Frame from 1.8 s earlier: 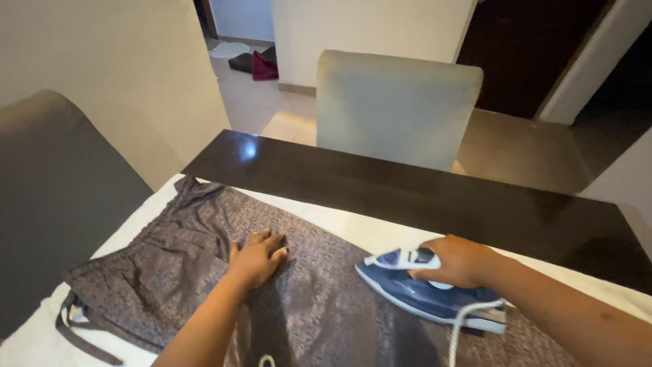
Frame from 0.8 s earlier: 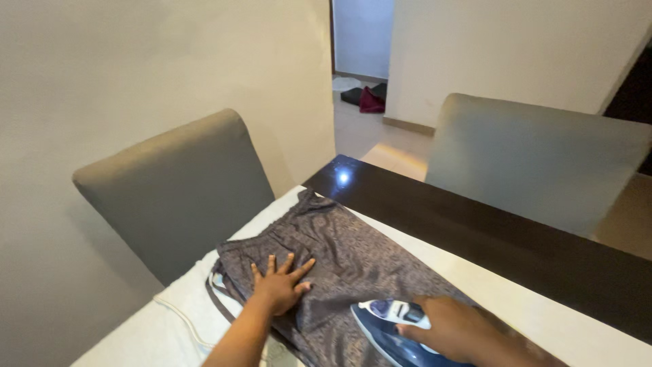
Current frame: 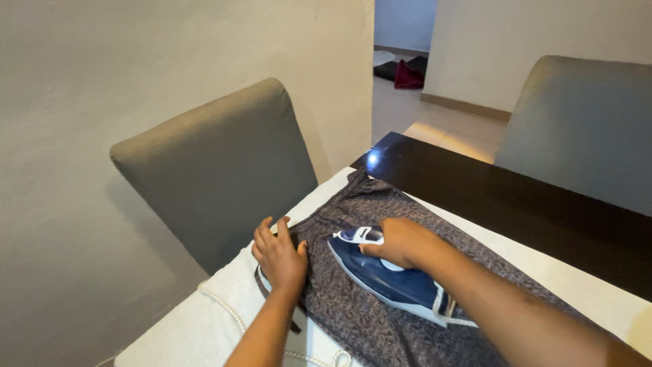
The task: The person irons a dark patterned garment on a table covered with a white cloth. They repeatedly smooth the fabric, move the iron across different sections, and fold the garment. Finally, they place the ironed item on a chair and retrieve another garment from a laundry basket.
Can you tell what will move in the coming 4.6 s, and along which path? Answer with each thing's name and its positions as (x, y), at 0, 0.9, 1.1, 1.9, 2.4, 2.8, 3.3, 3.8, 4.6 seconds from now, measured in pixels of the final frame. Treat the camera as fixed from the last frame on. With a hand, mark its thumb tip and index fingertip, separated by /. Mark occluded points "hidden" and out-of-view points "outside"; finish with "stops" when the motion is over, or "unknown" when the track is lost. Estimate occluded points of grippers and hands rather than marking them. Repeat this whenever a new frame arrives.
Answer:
blue and white steam iron: (387, 273) (385, 343) (349, 318) (391, 351) (413, 352) (364, 303) (358, 298) outside (378, 351)
left hand: (303, 245)/(286, 221) (278, 265)/(281, 251) (268, 261)/(276, 253) (277, 263)/(260, 249) (315, 300)/(304, 267) (291, 282)/(281, 249) (288, 278)/(286, 253) (341, 317)/(328, 283) (284, 301)/(295, 287)
right hand: (362, 252)/(380, 238) (360, 321)/(384, 309) (319, 296)/(348, 283) (370, 332)/(394, 312) (400, 338)/(421, 314) (341, 280)/(365, 258) (335, 283)/(358, 267) outside (353, 332)/(377, 316)

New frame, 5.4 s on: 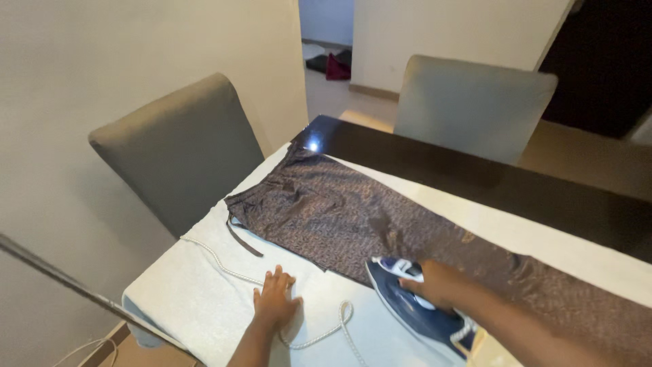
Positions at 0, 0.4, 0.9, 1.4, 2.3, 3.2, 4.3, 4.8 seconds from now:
blue and white steam iron: (416, 301) (416, 315) (252, 244) (243, 261) (221, 272) stops
dark patterned trousers: (407, 236) (407, 236) (407, 236) (407, 236) (407, 236) (391, 234) (411, 273) (417, 271)
left hand: (299, 300)/(292, 280) (269, 318)/(259, 316) (256, 323)/(251, 325) (283, 294)/(282, 294) (340, 266)/(341, 273) (296, 219)/(292, 224) (330, 161)/(325, 156) (345, 168)/(336, 171)
right hand: (399, 283)/(417, 279) (408, 302)/(411, 297) (266, 256)/(270, 239) (266, 274)/(260, 269) (517, 318)/(507, 324) (625, 312)/(612, 315) outside outside

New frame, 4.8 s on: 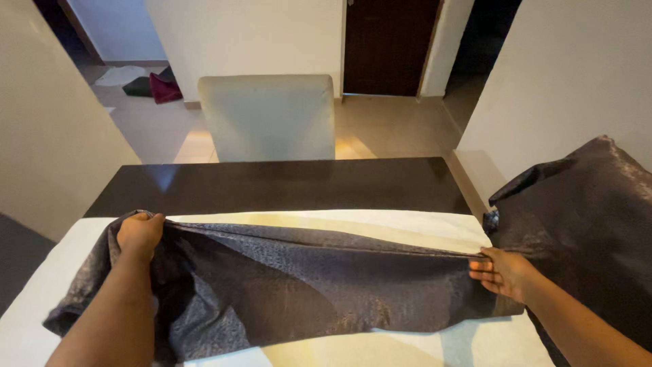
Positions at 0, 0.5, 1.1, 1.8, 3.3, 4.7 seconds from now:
dark patterned trousers: (280, 285) (286, 276) (276, 278) (286, 272) (235, 283) (278, 286)
left hand: (161, 216)/(154, 222) (234, 268)/(242, 275) (264, 321)/(279, 329) (192, 322)/(199, 332) (118, 329)/(72, 353) (380, 338)/(367, 305)
right hand: (484, 247)/(474, 258) (425, 305)/(418, 329) (447, 274)/(450, 273) (478, 335)/(509, 352) (191, 255)/(186, 242) (463, 309)/(455, 306)

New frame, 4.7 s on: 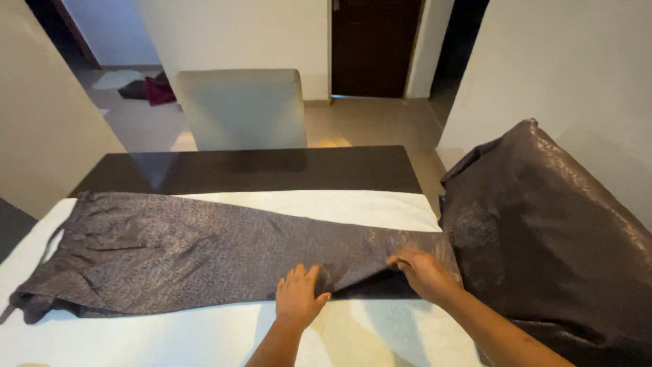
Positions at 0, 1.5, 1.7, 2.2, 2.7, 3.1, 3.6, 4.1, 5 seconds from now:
blue and white steam iron: hidden outside outside (240, 302) (350, 283) (315, 279) (250, 279) (257, 286) (205, 303)
dark patterned trousers: (239, 255) (210, 252) stops
left hand: (327, 296)/(318, 268) outside outside (104, 258)/(111, 255) (227, 325)/(223, 294) (206, 332)/(194, 292) (207, 334)/(188, 294) (179, 337)/(185, 312) (156, 331)/(176, 312)
right hand: (398, 266)/(391, 264) outside/(52, 355) outside (233, 286)/(246, 280) (346, 277)/(352, 248) (317, 280)/(313, 252) (248, 278)/(247, 253) (263, 291)/(258, 270) (211, 308)/(206, 280)

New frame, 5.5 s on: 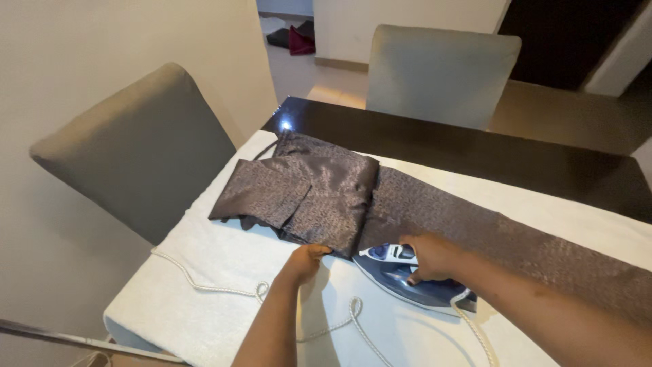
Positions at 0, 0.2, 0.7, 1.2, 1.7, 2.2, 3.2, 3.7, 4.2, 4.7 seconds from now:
blue and white steam iron: (413, 275) (412, 276) (463, 291) (520, 302) (496, 288) outside outside outside outside (492, 275)
left hand: (314, 263)/(329, 251) (315, 262)/(327, 254) (337, 271)/(338, 266) (370, 275)/(376, 272) (376, 269)/(374, 262) (456, 275)/(460, 239) (479, 286)/(488, 234) (472, 294)/(486, 243) (480, 294)/(482, 243) (414, 248)/(408, 212)
right hand: (412, 285)/(401, 247) (411, 284)/(401, 245) (447, 288)/(464, 266) (510, 301)/(524, 285) (477, 268)/(504, 260) outside outside outside outside/(639, 273) (484, 261)/(479, 235)

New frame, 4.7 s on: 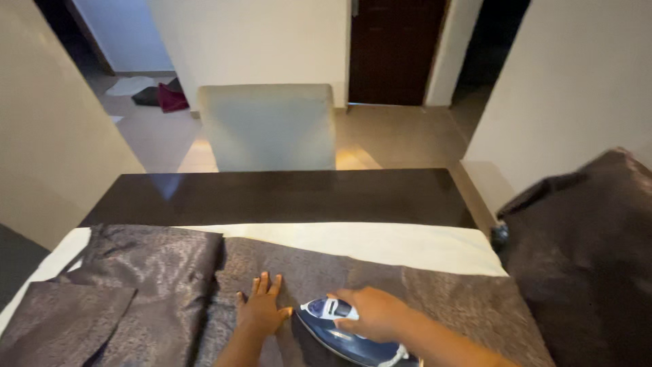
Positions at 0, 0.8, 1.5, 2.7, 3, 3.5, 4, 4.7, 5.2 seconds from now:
blue and white steam iron: (351, 332) (366, 321) (473, 351) (538, 347) (461, 357) (320, 336) (240, 330) (182, 340) (149, 349)
dark patterned trousers: (242, 301) (242, 301) (242, 301) (242, 301) (242, 301) (242, 301) (244, 281) (239, 266) (219, 269)
left hand: (291, 314)/(278, 275) (287, 312)/(267, 272) (363, 323)/(379, 284) (361, 331)/(349, 293) (310, 328)/(295, 296) (194, 359)/(202, 325) (157, 287)/(162, 288) outside/(110, 335) (41, 309)/(41, 312)
right hand: (340, 321)/(335, 289) (355, 302)/(366, 275) (462, 320)/(477, 297) (520, 327)/(520, 300) (450, 351)/(444, 323) (306, 333)/(307, 300) (216, 325)/(223, 294) (153, 343)/(163, 305) (117, 351)/(138, 320)

